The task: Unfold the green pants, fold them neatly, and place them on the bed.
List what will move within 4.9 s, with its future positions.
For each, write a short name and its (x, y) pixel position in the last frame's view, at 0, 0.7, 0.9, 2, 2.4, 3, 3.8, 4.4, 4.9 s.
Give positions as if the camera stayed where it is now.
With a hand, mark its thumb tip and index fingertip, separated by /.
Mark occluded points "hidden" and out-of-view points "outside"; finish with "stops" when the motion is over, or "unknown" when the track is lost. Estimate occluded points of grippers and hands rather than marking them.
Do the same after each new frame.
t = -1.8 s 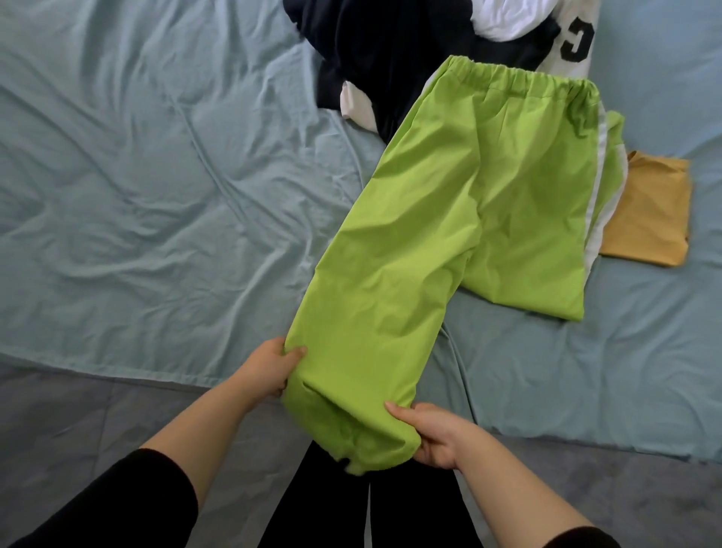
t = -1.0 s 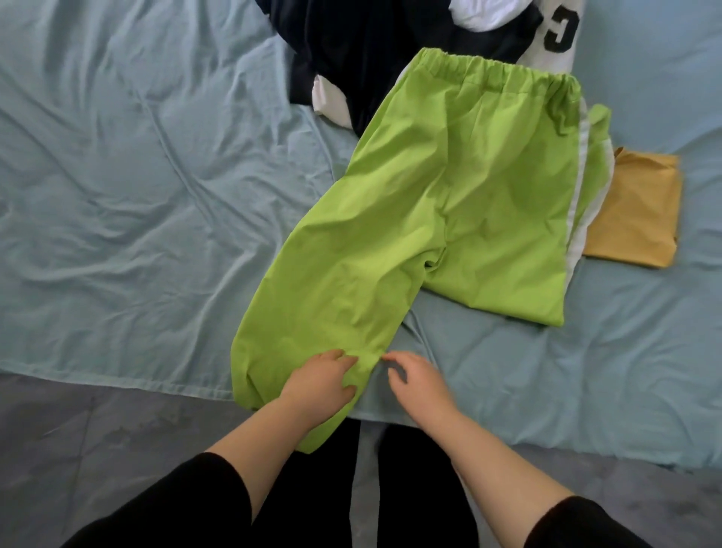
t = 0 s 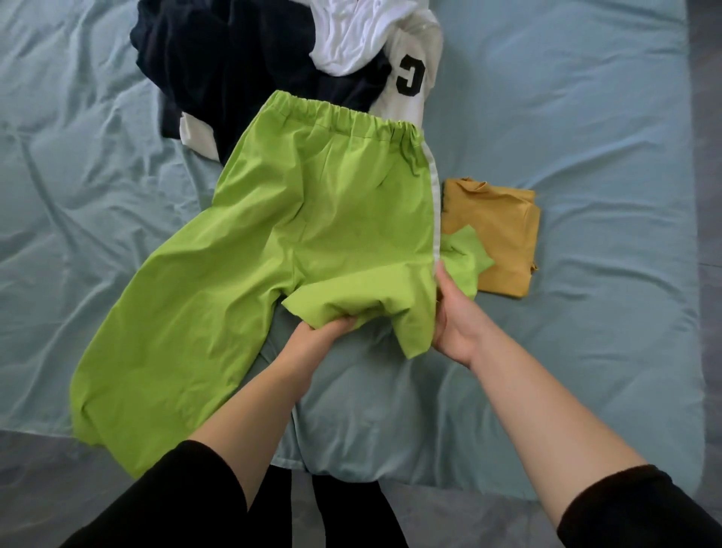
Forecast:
green pants: (296, 249) (296, 261) (295, 265) (296, 266) (301, 273) (303, 265) (315, 207) (301, 208) (293, 219)
left hand: (359, 318)/(347, 301) (354, 382)/(347, 369) (344, 393)/(341, 382) (308, 429)/(285, 439) (272, 226)/(253, 206) (225, 109)/(232, 118) (228, 282)/(221, 227) (172, 373)/(171, 308) (119, 389)/(121, 389)
right hand: (430, 262)/(398, 273) (393, 390)/(381, 388) (394, 429)/(385, 427) (391, 448)/(402, 447) (401, 260)/(414, 264) (428, 150)/(437, 169) (265, 262)/(267, 223) (192, 344)/(215, 302) (197, 406)/(207, 413)

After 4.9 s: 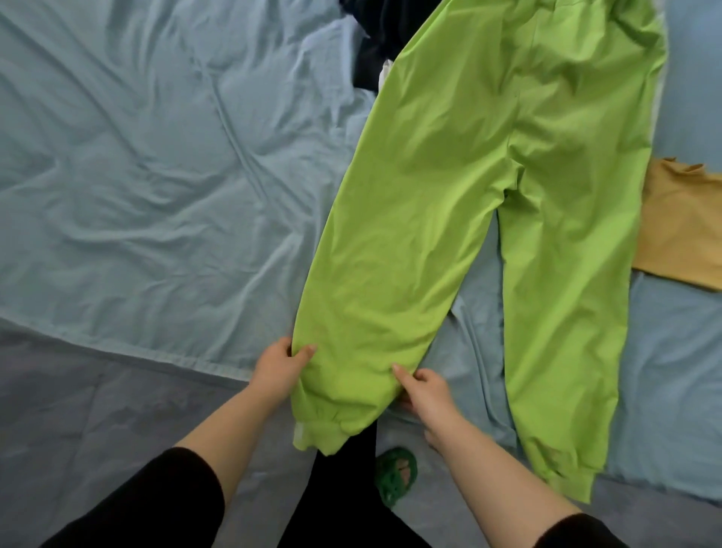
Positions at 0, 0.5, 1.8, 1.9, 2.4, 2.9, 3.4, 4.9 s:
green pants: (496, 186) (496, 213) (530, 233) (538, 238) (563, 252) (567, 253) (538, 267) (560, 219)
left hand: (315, 344)/(307, 345) (305, 393)/(301, 386) (490, 389)/(495, 347) (535, 400)/(549, 352) (621, 429)/(594, 374) (533, 346)/(509, 333) (493, 363)/(479, 356) (530, 112)/(512, 94)
right hand: (391, 369)/(397, 377) (395, 403)/(401, 411) (515, 289)/(511, 289) (550, 291)/(546, 288) (606, 363)/(611, 363) (610, 338)/(625, 328) (580, 368)/(579, 375) (627, 144)/(633, 154)

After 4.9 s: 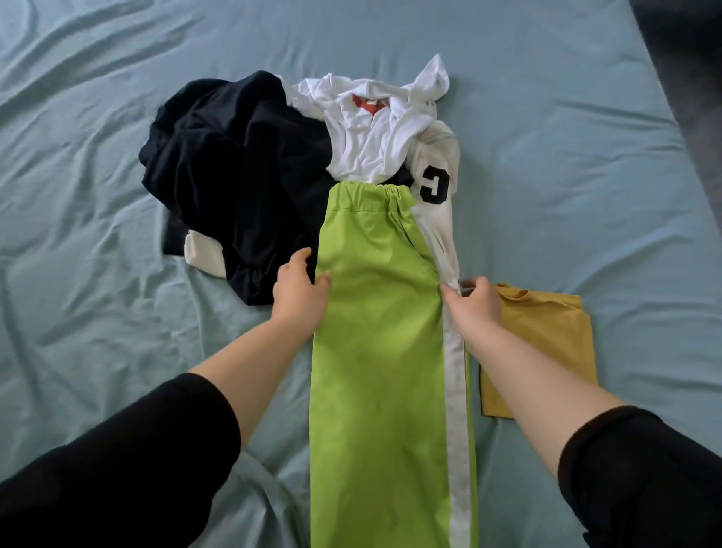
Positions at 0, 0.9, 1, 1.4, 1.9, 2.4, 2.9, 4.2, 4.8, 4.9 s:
green pants: (389, 373) (391, 373) (387, 378) (386, 394) (389, 426) (389, 427) (399, 395) stops
left hand: (327, 271)/(313, 251) (378, 383)/(367, 328) (363, 383)/(352, 330) (369, 483)/(357, 411) outside outside (371, 526)/(359, 546) outside/(391, 481) (452, 522)/(406, 424) (456, 466)/(388, 392)
right hand: (443, 283)/(455, 289) (409, 367)/(407, 328) (421, 365)/(427, 330) (431, 470)/(428, 422) outside outside (467, 489)/(459, 513) outside/(429, 486) (445, 474)/(441, 430) (459, 441)/(451, 421)

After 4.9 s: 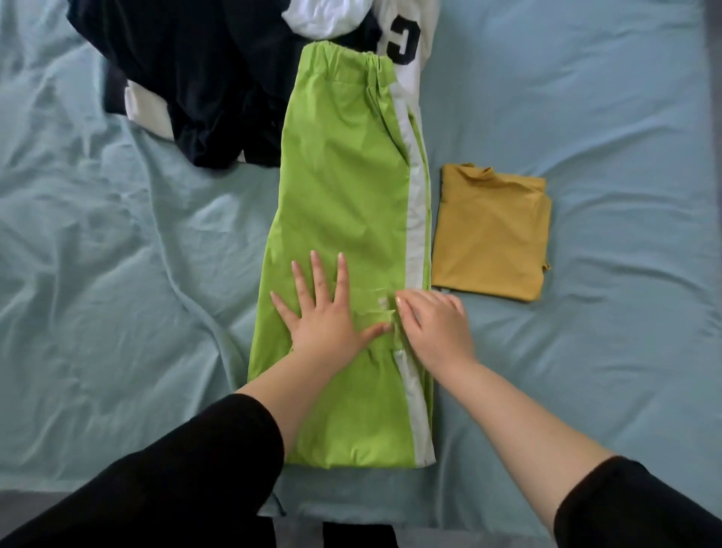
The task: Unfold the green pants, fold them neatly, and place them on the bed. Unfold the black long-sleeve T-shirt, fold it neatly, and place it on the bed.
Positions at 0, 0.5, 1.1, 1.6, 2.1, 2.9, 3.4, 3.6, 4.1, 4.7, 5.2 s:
green pants: (347, 260) (352, 260) (340, 310) (350, 354) (347, 357) (347, 359) (245, 326) (98, 283) outside outside outside
black long-sleeve T-shirt: (197, 62) (197, 62) (197, 62) (197, 62) (197, 62) (197, 62) (197, 62) (197, 62) (197, 62) (197, 62) (192, 44)
left hand: (394, 319)/(336, 254) (391, 280)/(319, 243) (257, 300)/(303, 306) (314, 355)/(303, 343) (344, 337)/(334, 282) (302, 366)/(246, 350) (171, 324)/(174, 323) (8, 276)/(23, 275) outside (192, 215)/(118, 174) (197, 212)/(115, 171)
right hand: (399, 299)/(397, 285) (377, 120)/(394, 127) (412, 308)/(397, 296) (427, 413)/(407, 401) (369, 330)/(384, 289) (399, 374)/(420, 374) (292, 324)/(293, 329) (138, 284)/(138, 293) outside/(33, 184) (197, 143)/(228, 101) (203, 115)/(216, 133)

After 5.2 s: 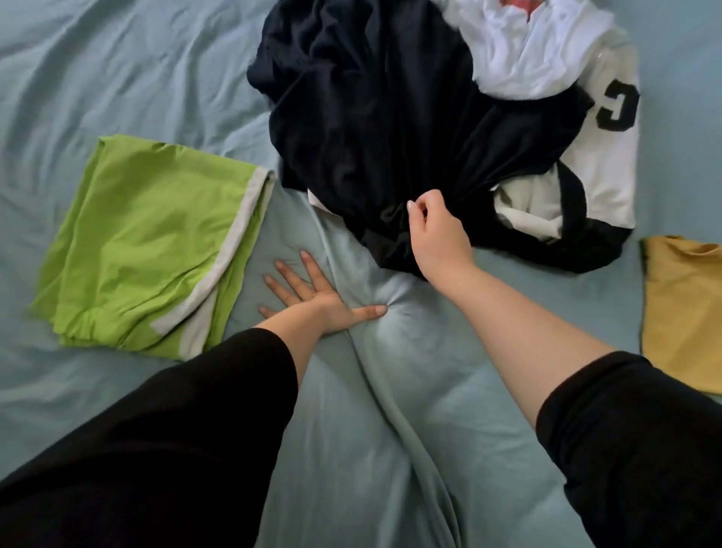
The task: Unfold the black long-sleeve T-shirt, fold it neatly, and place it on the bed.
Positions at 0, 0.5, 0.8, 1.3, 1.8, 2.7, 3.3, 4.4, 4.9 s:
black long-sleeve T-shirt: (384, 119) (400, 224) (404, 287) (439, 425) (466, 448) (516, 511) (518, 542) (559, 539) (463, 387)
left hand: (393, 300)/(295, 249) (391, 331)/(372, 326) (417, 483)/(440, 487) outside outside outside outside (399, 518)/(344, 527) (357, 245)/(373, 228)
right hand: (410, 199)/(413, 214) (401, 393)/(387, 400) (524, 479)/(457, 500) outside outside outside outside outside (665, 248)/(639, 231)

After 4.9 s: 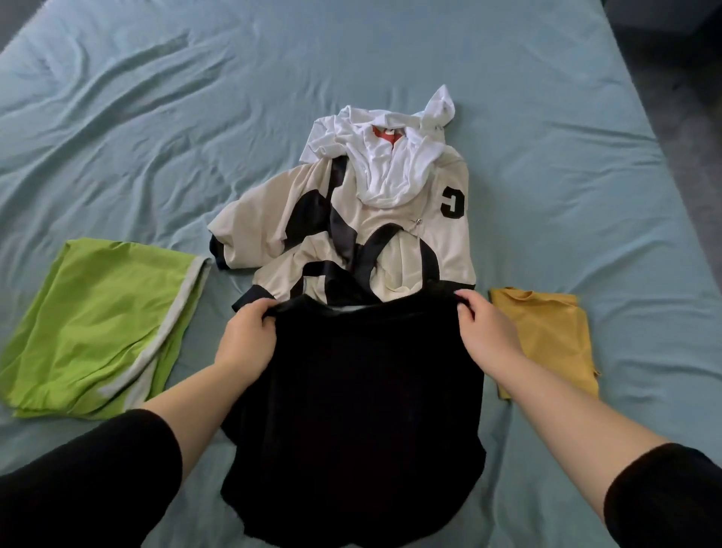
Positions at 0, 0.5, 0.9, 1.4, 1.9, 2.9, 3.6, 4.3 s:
black long-sleeve T-shirt: (361, 418) (345, 346) (352, 342) (323, 348) (291, 353) (208, 362) (278, 354) (323, 345)
left hand: (263, 314)/(278, 300) (281, 293)/(261, 250) (272, 388)/(270, 376) (225, 331)/(235, 337) (197, 315)/(221, 336) (24, 355)/(28, 315) (94, 337)/(57, 289) (298, 443)/(279, 427)
right hand: (465, 301)/(456, 290) (407, 296)/(406, 254) (276, 478)/(328, 426) (291, 400)/(295, 405) (188, 394)/(208, 340) (89, 362)/(71, 361) (181, 410)/(178, 416) (362, 439)/(373, 438)

